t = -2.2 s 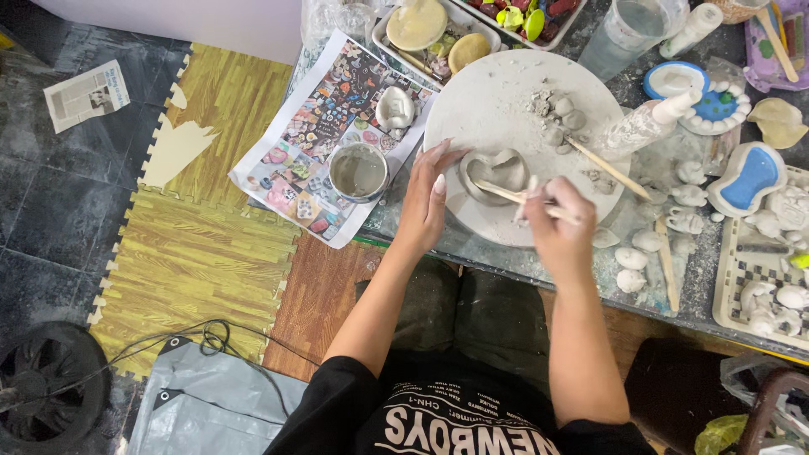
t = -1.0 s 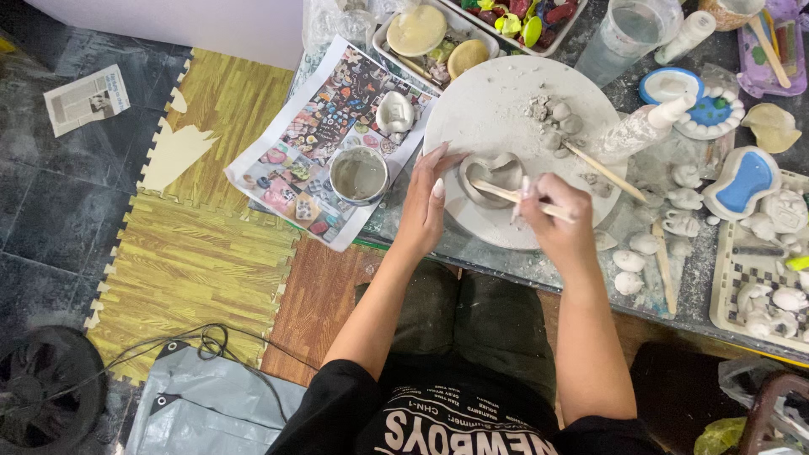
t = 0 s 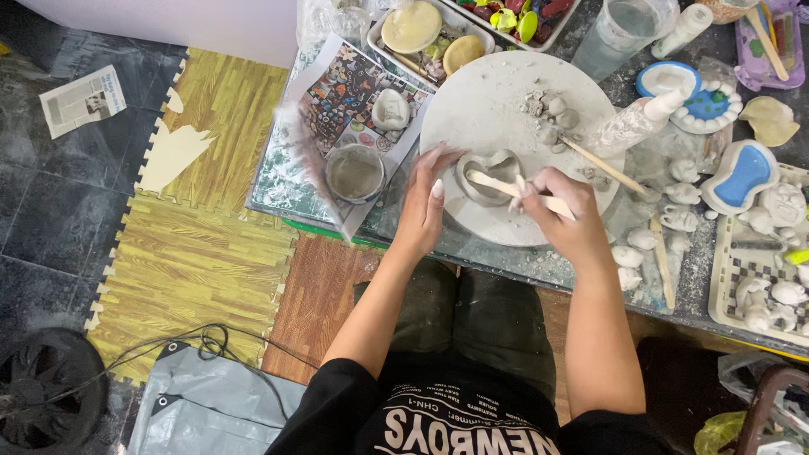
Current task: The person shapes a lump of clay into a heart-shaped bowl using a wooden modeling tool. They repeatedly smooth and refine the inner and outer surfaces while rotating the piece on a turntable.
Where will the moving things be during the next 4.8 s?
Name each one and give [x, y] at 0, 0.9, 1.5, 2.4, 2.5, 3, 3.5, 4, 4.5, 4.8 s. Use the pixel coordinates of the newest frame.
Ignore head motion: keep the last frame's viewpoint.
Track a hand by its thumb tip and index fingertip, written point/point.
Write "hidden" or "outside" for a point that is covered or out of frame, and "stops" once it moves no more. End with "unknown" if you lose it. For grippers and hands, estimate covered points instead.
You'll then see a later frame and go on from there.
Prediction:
wooden modeling tool: [521, 193] [527, 200] [530, 216] [565, 221] [564, 218] [551, 216] [532, 209] [511, 206] [497, 207] [522, 209]
left hand: [441, 181]/[442, 144] [449, 195]/[449, 155] [456, 195]/[450, 152] [469, 185]/[471, 142] [473, 187]/[471, 147] [475, 195]/[468, 154] [475, 198]/[468, 158] [432, 159]/[462, 136] stops
right hand: [524, 195]/[531, 203] [527, 202]/[531, 204] [523, 216]/[535, 220] [577, 212]/[572, 226] [571, 210]/[566, 224] [565, 200]/[557, 220] [534, 204]/[542, 224] [511, 206]/[516, 212] [492, 212]/[499, 209] [524, 209]/[530, 215]

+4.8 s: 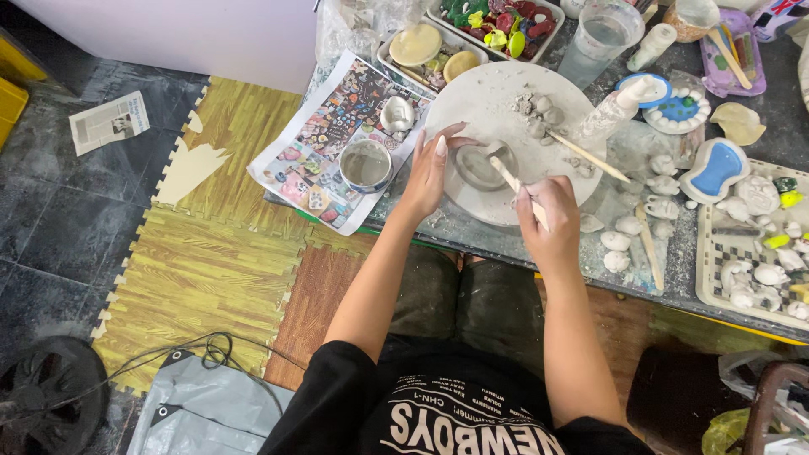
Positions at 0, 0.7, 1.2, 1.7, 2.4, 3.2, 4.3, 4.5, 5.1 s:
wooden modeling tool: [520, 190] [496, 162] [501, 167] [506, 169] [512, 177] [504, 180] [504, 201] [520, 191] [534, 206]
heart-shaped clay bowl: [484, 164] [477, 159] [479, 158] [480, 156] [485, 159] [486, 161] [509, 169] stops
left hand: [440, 141]/[470, 133] [449, 184]/[439, 152] [452, 184]/[445, 151] [452, 185]/[446, 149] [470, 193]/[449, 157] [450, 147]/[451, 121] [477, 194]/[456, 155] stops
right hand: [521, 190]/[526, 195] [501, 151]/[512, 173] [502, 156]/[512, 180] [509, 167]/[516, 179] [518, 172]/[525, 184] [503, 188]/[506, 178] [502, 205]/[505, 211] [519, 199]/[521, 199] [536, 204]/[534, 207]

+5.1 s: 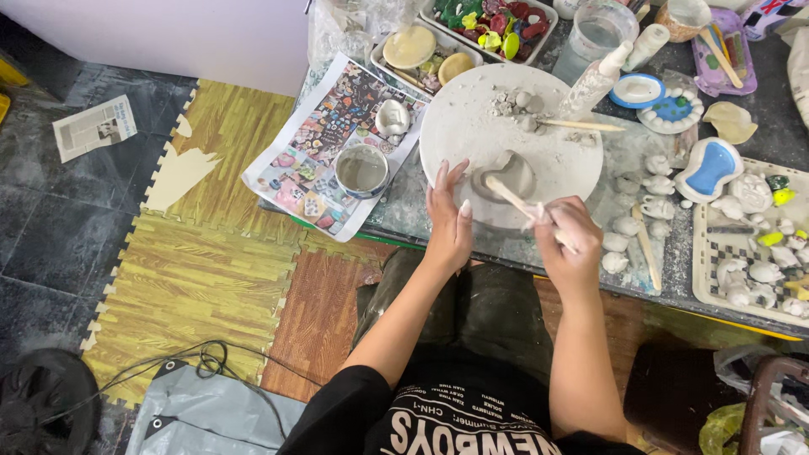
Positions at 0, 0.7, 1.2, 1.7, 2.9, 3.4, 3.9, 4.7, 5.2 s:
wooden modeling tool: [530, 212] [524, 219] [551, 222] [583, 222] [639, 208] [601, 229] [605, 218] [536, 193] [547, 198]
left hand: [467, 202]/[446, 161] [458, 195]/[457, 160] [459, 194]/[459, 159] [487, 213]/[464, 153] [508, 211]/[496, 132] [501, 211]/[491, 134] [467, 170]/[463, 144] [505, 207]/[482, 137] [505, 205]/[486, 141]
right hand: [532, 211]/[529, 214] [526, 227]/[522, 219] [556, 226]/[550, 214] [596, 223]/[591, 215] [627, 226]/[617, 227] [604, 240]/[616, 203] [605, 215]/[653, 192] [536, 189]/[532, 193] [545, 193]/[539, 198]

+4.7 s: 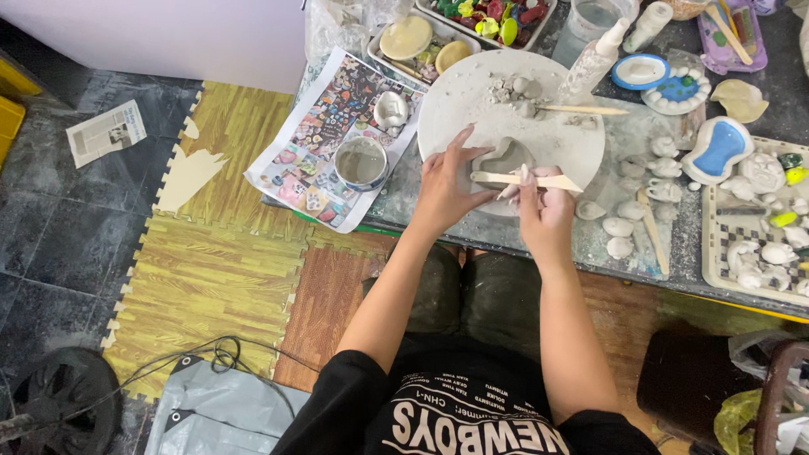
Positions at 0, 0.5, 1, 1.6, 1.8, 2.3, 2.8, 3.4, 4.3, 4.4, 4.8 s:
wooden modeling tool: [526, 181] [537, 185] [559, 189] [564, 196] [589, 191] [546, 204] [553, 209] [536, 203] [577, 210] [573, 210] [556, 213]
left hand: [497, 197]/[471, 126] [497, 194]/[475, 130] [498, 195]/[474, 132] [496, 197]/[475, 136] [496, 198]/[476, 138] [496, 200]/[479, 138] [499, 203]/[478, 139] [507, 209]/[475, 140] stops
right hand: [526, 176]/[522, 181] [535, 180]/[529, 185] [557, 181]/[550, 187] [573, 192]/[565, 195] [592, 187]/[583, 188] [555, 201]/[550, 198] [553, 207]/[549, 207] [537, 202]/[535, 199] [574, 203]/[568, 202] [575, 205]/[569, 207] [561, 210]/[556, 208]

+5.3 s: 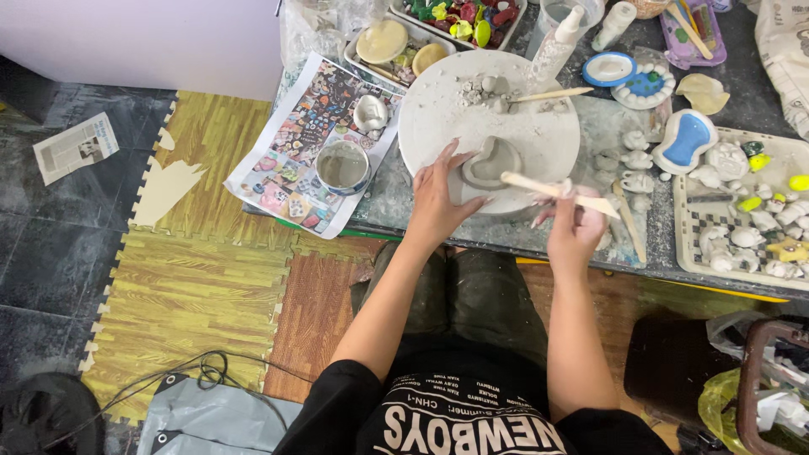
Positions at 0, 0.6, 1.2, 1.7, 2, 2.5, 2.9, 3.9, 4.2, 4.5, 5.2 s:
wooden modeling tool: [560, 195] [559, 190] [538, 167] [536, 172] [539, 171] [547, 161] [557, 168] [512, 172] [535, 174] [491, 163] [501, 164]
heart-shaped clay bowl: [492, 164] [486, 158] [483, 153] [482, 150] [483, 151] [482, 151] [471, 149] [454, 148] stops
left hand: [487, 204]/[453, 140] [476, 197]/[453, 129] [486, 192]/[484, 116] [484, 190]/[498, 106] [486, 190]/[497, 103] [487, 190]/[491, 102] [476, 191]/[463, 111] [448, 187]/[420, 132] [444, 185]/[417, 141] [445, 190]/[415, 149] [450, 190]/[423, 154]
right hand: [563, 187]/[556, 188] [566, 181]/[556, 185] [536, 159]/[538, 172] [538, 162]/[536, 182] [540, 163]/[536, 178] [541, 154]/[533, 156] [553, 161]/[545, 163] [509, 175]/[506, 168] [529, 170]/[525, 164] [481, 160]/[476, 156] [490, 162]/[482, 152]

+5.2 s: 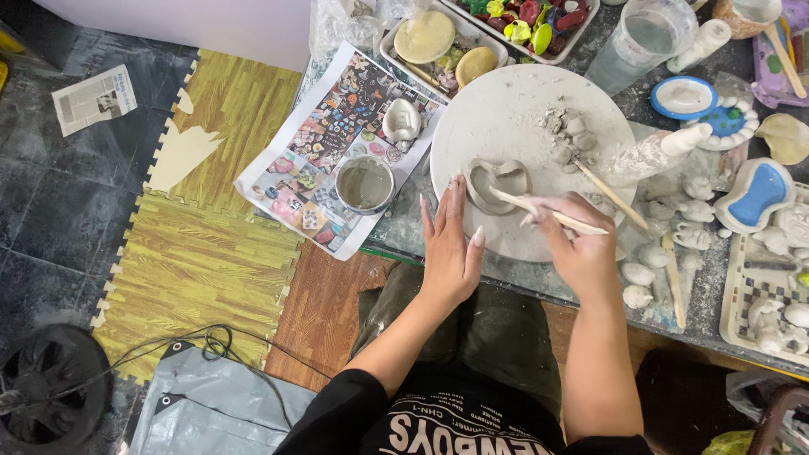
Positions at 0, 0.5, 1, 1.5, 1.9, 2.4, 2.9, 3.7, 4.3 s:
wooden modeling tool: [546, 212] [528, 199] [577, 206] [562, 202] [554, 201] [585, 231] [505, 185] [510, 206] [538, 205]
heart-shaped clay bowl: [497, 186] [497, 186] [497, 186] [489, 178] [498, 188] [488, 171] [488, 165] [489, 167] [490, 172]
left hand: [483, 231]/[457, 182] [484, 234]/[456, 183] [483, 234]/[457, 182] [455, 188]/[446, 142] [468, 219]/[458, 173] [445, 182]/[450, 145] [453, 196]/[448, 157] [457, 199]/[443, 158] [459, 206]/[444, 165]
right hand: [534, 207]/[526, 195] [520, 202]/[512, 187] [568, 201]/[558, 192] [553, 193]/[553, 196] [548, 193]/[546, 198] [590, 212]/[579, 219] [496, 189]/[496, 171] [510, 221]/[499, 199] [535, 216]/[529, 200]

